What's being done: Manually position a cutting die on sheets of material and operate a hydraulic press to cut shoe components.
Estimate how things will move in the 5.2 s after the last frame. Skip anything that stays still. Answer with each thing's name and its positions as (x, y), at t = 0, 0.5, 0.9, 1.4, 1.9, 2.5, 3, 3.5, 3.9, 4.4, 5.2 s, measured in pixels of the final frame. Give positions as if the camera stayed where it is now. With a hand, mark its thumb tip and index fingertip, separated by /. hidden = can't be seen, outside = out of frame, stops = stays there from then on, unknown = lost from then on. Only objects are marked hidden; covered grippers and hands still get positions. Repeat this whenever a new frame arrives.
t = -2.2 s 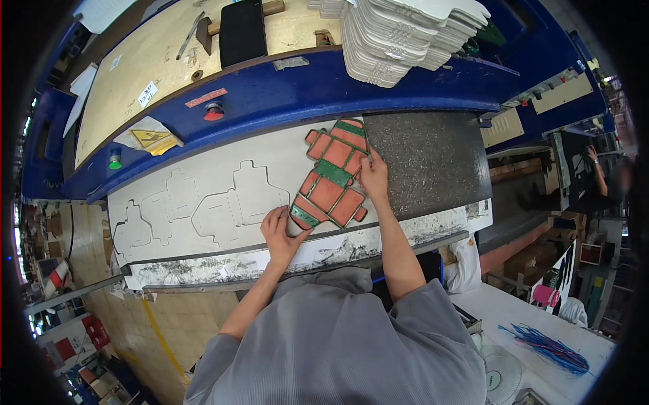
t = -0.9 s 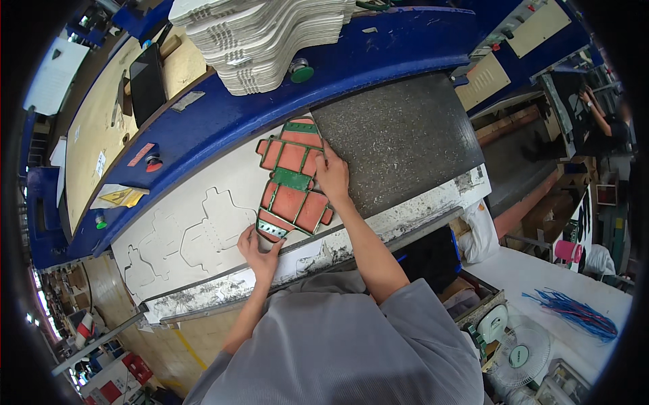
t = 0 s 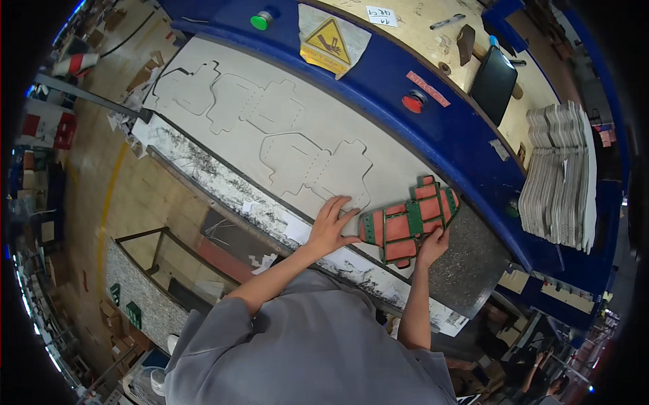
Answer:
red and green cutting die: (413, 218) (423, 210) stops
green-handled scissors: hidden hidden hidden hidden hidden hidden hidden (446, 281) (307, 236) (288, 204) (288, 198)
large grey board sheet: (302, 140) (302, 140) (302, 140) (302, 140) (302, 140) (302, 140) (302, 140) (302, 140) (302, 140) (302, 140) (279, 132)
sliding press table with worn white edge: (304, 238) (314, 237) (332, 206) (336, 206) (336, 210) (330, 226) (300, 203) (279, 192) stops
left hand: (359, 241)/(361, 211) (328, 257)/(328, 240) (332, 244)/(324, 244) (332, 248)/(329, 242) (339, 247)/(334, 236) (328, 248)/(324, 240) (278, 175)/(285, 174) (283, 164)/(279, 166) (279, 169)/(275, 173) stops
right hand: (442, 231)/(443, 223) (453, 250)/(454, 244) (474, 281)/(468, 281) (384, 281)/(399, 281) (384, 278)/(399, 278) (479, 329)/(478, 325) (564, 272)/(572, 260) (443, 275)/(438, 270) (302, 242)/(304, 255) (280, 204)/(279, 223) (282, 200)/(277, 217)

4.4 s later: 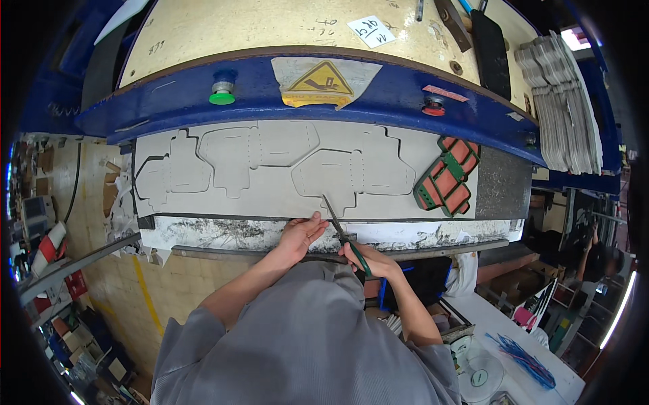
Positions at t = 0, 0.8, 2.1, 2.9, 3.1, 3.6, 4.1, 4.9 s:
green-handled scissors: (344, 238) (342, 234) (338, 236) (339, 261) (338, 242) (339, 238) (343, 241) (399, 272)
large grey board sheet: (294, 172) (285, 177) (284, 176) (287, 173) (287, 172) (285, 172) (281, 172) (334, 169)
left hand: (316, 214)/(316, 219) (317, 213)/(316, 217) (312, 213)/(312, 214) (329, 209)/(326, 211) (332, 211)/(330, 213) (335, 214)/(333, 214) (337, 214)/(335, 217) (323, 219)/(323, 214)
right hand: (342, 245)/(343, 256) (344, 242)/(339, 253) (339, 249)/(338, 261) (336, 271)/(326, 277) (336, 248)/(321, 255) (331, 241)/(322, 253) (331, 247)/(334, 261) (409, 285)/(405, 293)

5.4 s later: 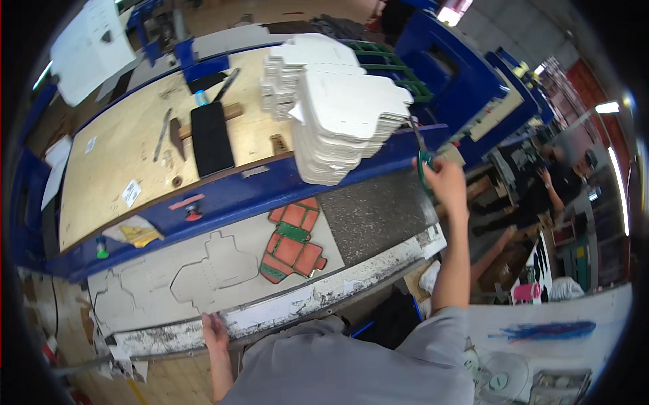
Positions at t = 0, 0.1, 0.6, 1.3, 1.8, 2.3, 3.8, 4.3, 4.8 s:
red and green cutting die: (292, 233) (292, 233) (292, 233) (294, 233) (294, 231) (297, 236) (314, 238) (368, 232) (369, 233)
green-handled scissors: (423, 154) (416, 130) hidden hidden hidden hidden hidden hidden hidden
large grey board sheet: (172, 280) (172, 280) (172, 280) (172, 280) (172, 280) (172, 280) (172, 280) (174, 295) (175, 294)
grey die-cut board piece: (213, 271) (216, 269) (210, 272) (169, 302) (105, 204) (105, 212) stops
left hand: (203, 313)/(206, 311) (201, 312)/(206, 313) (203, 297)/(208, 302) (149, 317)/(148, 308) (74, 194)/(79, 192) (268, 285)/(256, 266) (275, 270)/(264, 271) (272, 265)/(260, 268) (260, 256)/(263, 258)
right hand: (416, 162)/(432, 177) (413, 137)/(427, 138) (360, 207)/(358, 206) (292, 236)/(322, 218) (277, 225)/(315, 203) (281, 239)/(314, 214) (303, 243)/(336, 215) (354, 240)/(365, 222) (353, 240)/(330, 244)

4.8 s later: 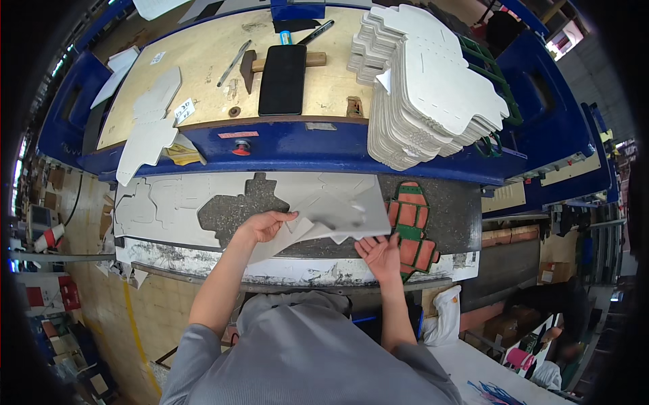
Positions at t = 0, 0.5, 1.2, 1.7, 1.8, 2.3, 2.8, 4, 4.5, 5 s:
large grey board sheet: (196, 221) (198, 220) (195, 229) (151, 218) stops
grey die-cut board piece: (335, 208) (340, 219) (395, 273) (281, 244) (254, 229) (216, 216) (212, 202) (218, 198) (202, 187) (172, 207)
grey die-cut board piece: (180, 195) (180, 195) (180, 195) (180, 195) (180, 195) (180, 195) hidden (187, 198) (177, 188) (145, 207)
left hand: (294, 213)/(297, 215) (309, 207)/(292, 206) (294, 222)/(284, 209) (98, 340)/(101, 331) (83, 311)/(85, 311) (178, 208)/(179, 203) (176, 189)/(181, 179) (179, 177)/(183, 167) (168, 170)/(168, 165) (150, 220)/(153, 216)
right hand: (391, 232)/(368, 226) (336, 251)/(334, 246) (416, 300)/(419, 293) (291, 267)/(295, 265) (252, 250)/(250, 253) (179, 249)/(182, 249) (226, 202)/(227, 204) (215, 218)/(221, 214) (211, 217)/(218, 215) (203, 228)/(207, 221)

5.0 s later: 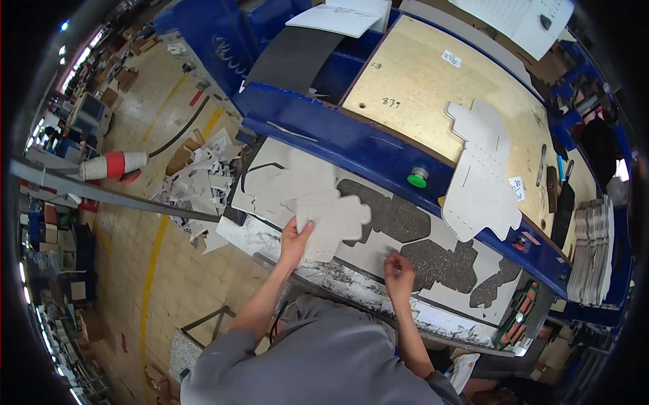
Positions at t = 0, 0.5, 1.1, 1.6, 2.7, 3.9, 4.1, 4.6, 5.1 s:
grey die-cut board piece: (485, 165) (485, 165) (485, 165) (485, 165) (485, 165) (493, 124) (489, 119) hidden (605, 238)
grey die-cut board piece: (319, 202) (293, 191) (301, 184) (304, 186) (373, 201) (498, 127) (496, 123) hidden (605, 239)
grey die-cut board piece: (319, 205) (291, 193) (296, 187) (299, 188) (380, 208) (509, 132) (509, 129) hidden (605, 241)
grey die-cut board piece: (266, 187) (266, 187) (266, 187) (306, 182) (363, 192) (500, 123) (494, 119) hidden (614, 256)
left hand: (314, 221)/(315, 214) (321, 209)/(316, 209) (322, 193)/(321, 197) (320, 223)/(320, 207) (300, 185)/(261, 155) (459, 94)/(450, 54) (452, 96)/(445, 61) (403, 211)/(407, 209) (400, 262)/(398, 233)
right hand: (387, 260)/(391, 253) (343, 217)/(350, 204) (347, 190)/(342, 193) (336, 220)/(341, 208) (412, 247)/(415, 246) (522, 176)/(528, 178) (516, 161)/(520, 165) unknown

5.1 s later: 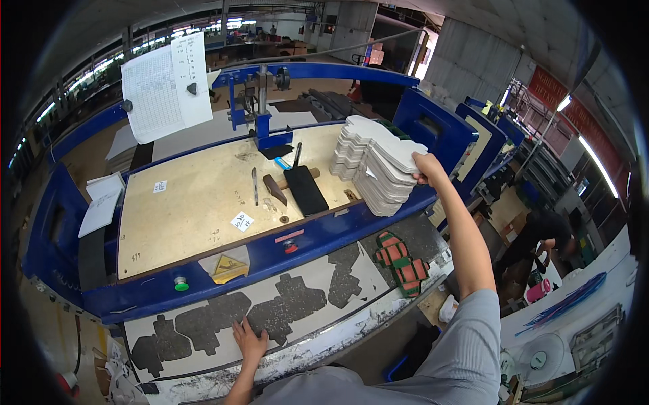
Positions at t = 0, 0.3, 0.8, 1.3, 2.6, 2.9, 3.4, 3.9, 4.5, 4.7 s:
red and green cutting die: (401, 263) (401, 263) (401, 264) (398, 262) (166, 346) (160, 347) (161, 344) (157, 344) (138, 325) (138, 325)
large grey board sheet: (236, 336) (236, 336) (242, 337) (248, 338) (212, 326) (218, 325) stops
sliding press table with worn white edge: (299, 356) (299, 356) (299, 356) (299, 356) (299, 356) (299, 356) (299, 356) (299, 356) (264, 350) (256, 337)
left hand: (266, 333)/(244, 318) (260, 327)/(247, 318) (254, 300)/(248, 311) (253, 300)/(248, 313) (167, 375)/(146, 361) (169, 365)/(147, 349) unknown
right hand: (414, 153)/(413, 163) (415, 154)/(430, 175) (396, 279)/(412, 254) (394, 269)/(405, 251) (196, 359)/(176, 334) (203, 355)/(183, 326) (214, 348)/(206, 323) (214, 346)/(206, 321) (217, 318)/(217, 308) (205, 279)/(213, 290)

